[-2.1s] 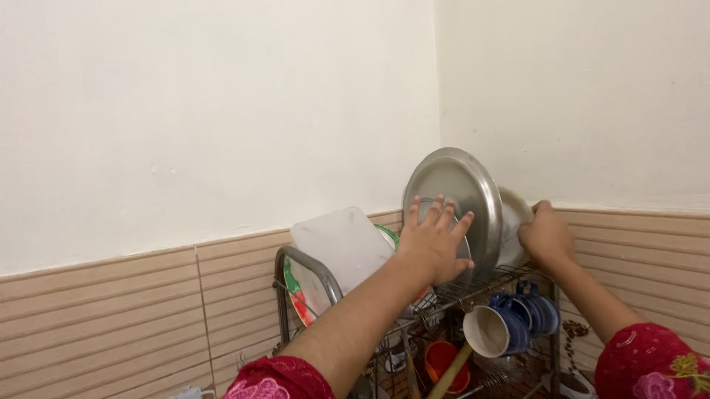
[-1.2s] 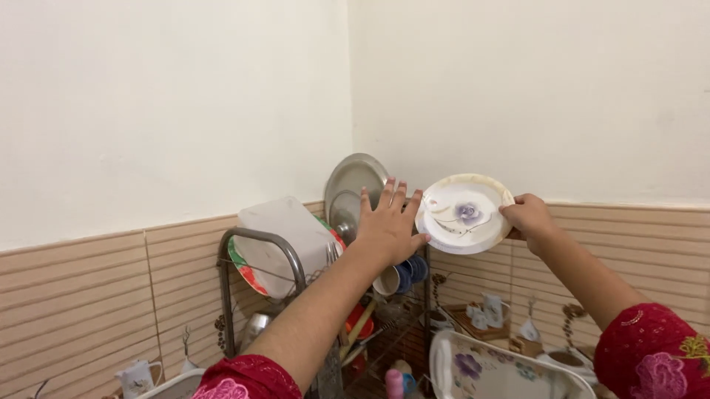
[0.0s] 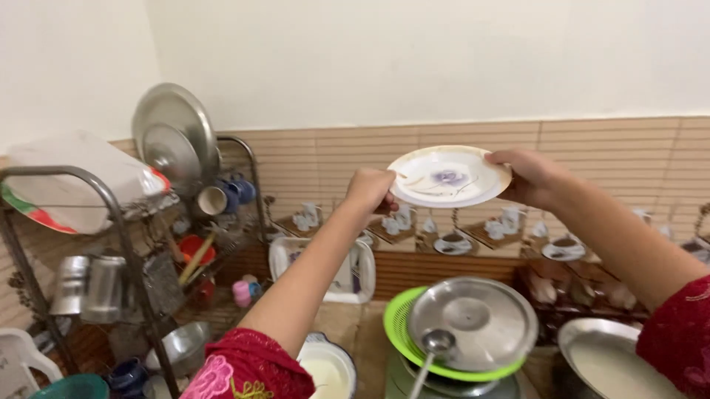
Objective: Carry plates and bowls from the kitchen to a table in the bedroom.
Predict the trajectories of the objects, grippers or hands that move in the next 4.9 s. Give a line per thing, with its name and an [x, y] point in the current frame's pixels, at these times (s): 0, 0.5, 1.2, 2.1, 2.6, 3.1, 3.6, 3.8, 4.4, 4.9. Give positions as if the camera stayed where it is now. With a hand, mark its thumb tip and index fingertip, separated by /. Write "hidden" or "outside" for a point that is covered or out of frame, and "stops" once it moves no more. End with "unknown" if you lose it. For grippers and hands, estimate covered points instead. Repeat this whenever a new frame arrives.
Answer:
white plate with purple flower: [449, 176] [613, 217] outside outside hidden hidden hidden hidden hidden hidden
left hand: [391, 174]/[395, 188] [536, 212]/[550, 222] outside outside unknown
right hand: [487, 156]/[485, 167] [686, 187]/[656, 191] outside unknown

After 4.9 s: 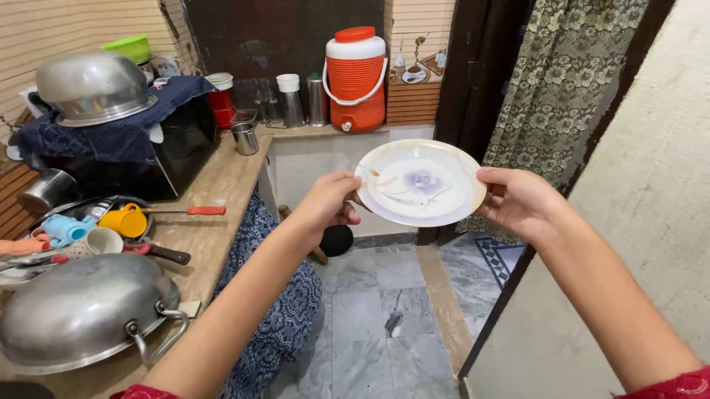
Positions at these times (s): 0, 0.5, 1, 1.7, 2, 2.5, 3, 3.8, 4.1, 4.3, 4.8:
white plate with purple flower: [420, 183] [421, 171] [388, 127] [414, 114] [445, 98] [466, 89] [463, 77] [499, 77] [540, 67] [560, 67] [597, 70]
left hand: [357, 180]/[366, 186] [366, 163]/[373, 173] [339, 113]/[344, 126] [380, 103]/[375, 119] [412, 89]/[408, 101] [434, 76]/[434, 88] [434, 64]/[433, 74] [474, 63]/[468, 74] [512, 54]/[505, 64] [533, 54]/[528, 62] [569, 56]/[563, 65]
right hand: [481, 172]/[474, 172] [477, 162]/[472, 161] [434, 121]/[432, 122] [456, 105]/[454, 106] [482, 88]/[476, 90] [502, 81]/[497, 84] [496, 74]/[492, 78] [531, 75]/[528, 79] [578, 64]/[573, 68] [599, 65]/[594, 69] [638, 69]/[632, 76]

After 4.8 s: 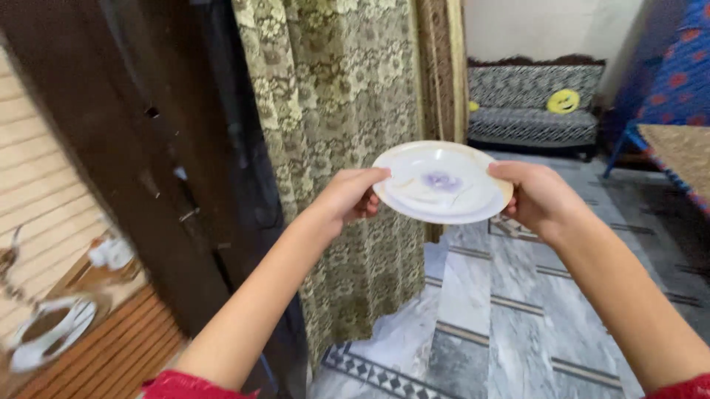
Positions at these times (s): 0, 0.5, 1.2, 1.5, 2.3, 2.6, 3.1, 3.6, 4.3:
white plate with purple flower: [442, 182] [431, 171] [482, 161] [516, 158] [566, 148] [563, 148] [616, 142] outside outside
left hand: [386, 172]/[383, 189] [384, 156]/[380, 171] [440, 147]/[432, 161] [472, 144]/[460, 158] [525, 128]/[517, 141] [527, 125]/[517, 136] [571, 120]/[563, 134] [660, 134]/[647, 152] [697, 117]/[692, 131]
right hand: [493, 167]/[490, 177] [477, 165]/[470, 169] [530, 155]/[523, 156] [565, 150]/[556, 152] [620, 149]/[614, 154] [617, 150]/[611, 156] [684, 142]/[677, 147] outside outside

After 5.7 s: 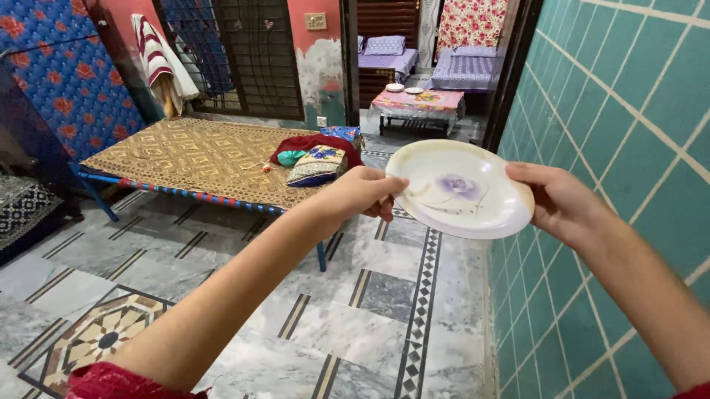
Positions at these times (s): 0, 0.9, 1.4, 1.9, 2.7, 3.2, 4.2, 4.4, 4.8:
white plate with purple flower: [459, 188] [390, 139] [422, 124] [471, 108] [428, 95] [423, 94] [467, 77] [462, 75] [438, 70]
left hand: [405, 181]/[391, 202] [341, 127]/[337, 143] [378, 113]/[369, 132] [429, 100]/[421, 116] [397, 84]/[401, 95] [393, 86]/[401, 94] [439, 71]/[437, 84] [435, 68]/[430, 82] [412, 63]/[416, 70]
right hand: [511, 166]/[495, 170] [439, 125]/[434, 132] [470, 109]/[463, 116] [517, 95]/[510, 100] [461, 89]/[456, 94] [454, 85]/[451, 90] [498, 67]/[496, 74] [491, 67]/[488, 71] [464, 64]/[461, 68]

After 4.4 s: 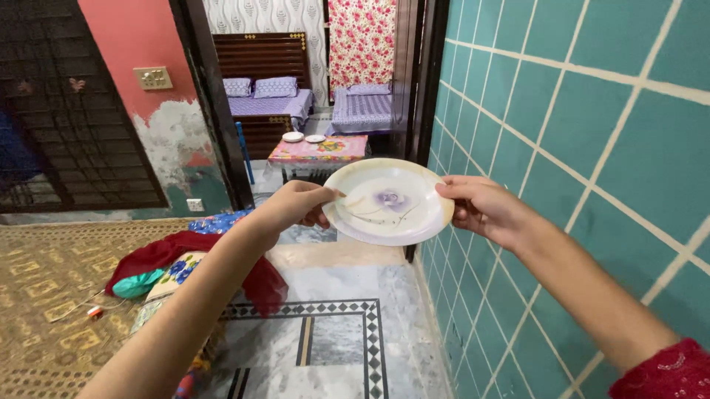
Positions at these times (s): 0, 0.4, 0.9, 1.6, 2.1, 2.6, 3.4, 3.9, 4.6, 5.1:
white plate with purple flower: [388, 202] [341, 178] [330, 172] [377, 140] [370, 137] [337, 123] [338, 119] [364, 106] [342, 102] [328, 97]
left hand: [335, 192]/[332, 214] [292, 170]/[303, 179] [289, 162]/[289, 177] [340, 137]/[342, 148] [336, 129]/[336, 139] [304, 117]/[305, 129] [310, 116]/[309, 129] [338, 103]/[338, 112] [316, 98]/[316, 106] [304, 93]/[308, 99]
right hand: [439, 187]/[435, 193] [382, 165]/[379, 171] [368, 162]/[365, 166] [411, 128]/[408, 134] [400, 128]/[395, 131] [367, 113]/[366, 118] [364, 108]/[362, 112] [387, 95]/[382, 100] [364, 93]/[361, 98] [349, 89]/[346, 93]

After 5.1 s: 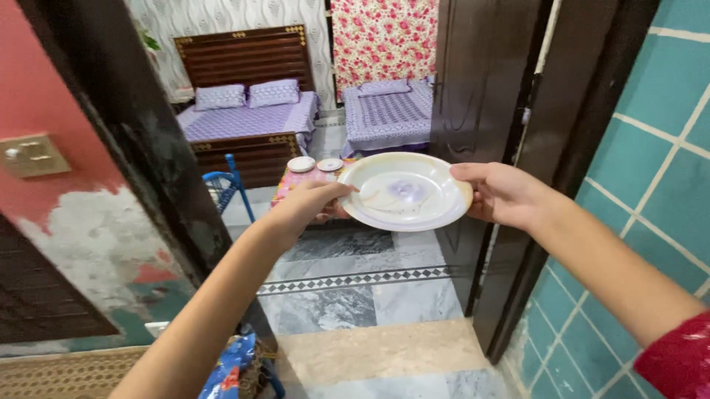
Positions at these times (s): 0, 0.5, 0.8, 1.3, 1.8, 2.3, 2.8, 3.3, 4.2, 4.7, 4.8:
white plate with purple flower: [404, 191] [428, 166] [447, 151] [433, 147] [392, 130] [364, 124] [374, 110] [388, 100] [352, 91] stops
left hand: [347, 190]/[356, 197] [381, 167]/[387, 172] [407, 149]/[405, 155] [398, 147]/[393, 156] [359, 129]/[361, 135] [332, 120]/[337, 126] [347, 109]/[347, 115] [363, 97]/[364, 103] [325, 86]/[331, 93] [329, 88]/[332, 94] [333, 85]/[336, 90]
right hand: [454, 170]/[446, 176] [468, 146]/[465, 150] [484, 134]/[474, 138] [465, 130]/[461, 134] [426, 116]/[422, 121] [396, 112]/[392, 117] [400, 97]/[396, 102] [412, 89]/[410, 93] [376, 85]/[374, 89] stops

